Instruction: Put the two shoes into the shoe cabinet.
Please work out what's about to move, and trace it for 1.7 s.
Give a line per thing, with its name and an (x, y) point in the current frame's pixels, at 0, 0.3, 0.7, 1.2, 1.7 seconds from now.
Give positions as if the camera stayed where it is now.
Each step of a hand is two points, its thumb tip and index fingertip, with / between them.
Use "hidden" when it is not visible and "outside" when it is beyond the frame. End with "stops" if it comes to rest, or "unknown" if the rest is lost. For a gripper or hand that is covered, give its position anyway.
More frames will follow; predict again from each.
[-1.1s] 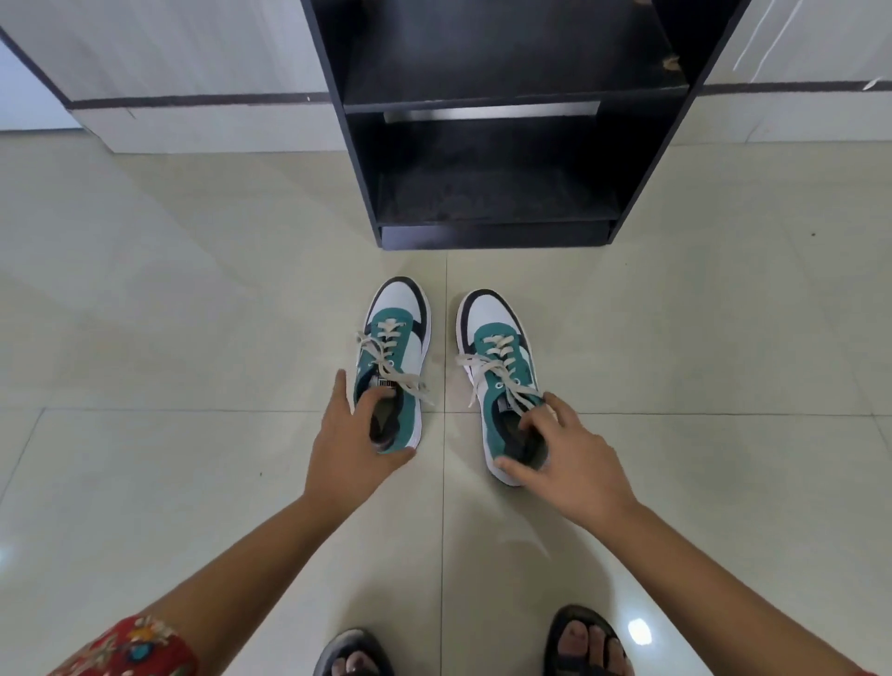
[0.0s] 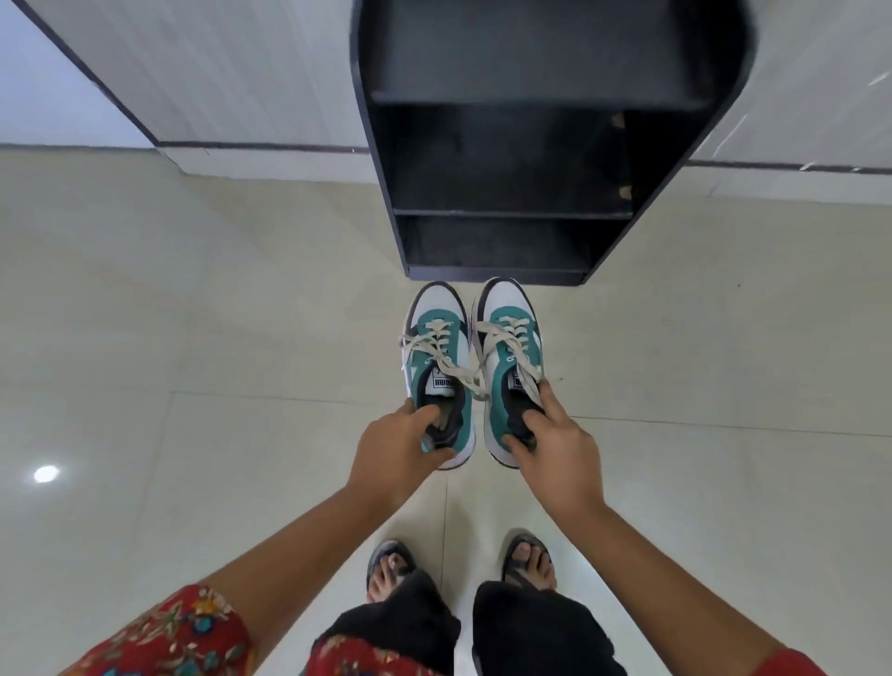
teal and white sneaker: (439, 369) (437, 223) outside outside outside
teal and white sneaker: (510, 367) (566, 228) outside outside outside
left hand: (455, 450)/(439, 426) (445, 366)/(420, 334) (447, 61)/(427, 29) (439, 61)/(421, 32) (425, 92)/(410, 51)
right hand: (510, 448)/(530, 444) (551, 376)/(594, 367) (543, 73)/(560, 64) (503, 74)/(513, 68) (491, 77)/(510, 73)

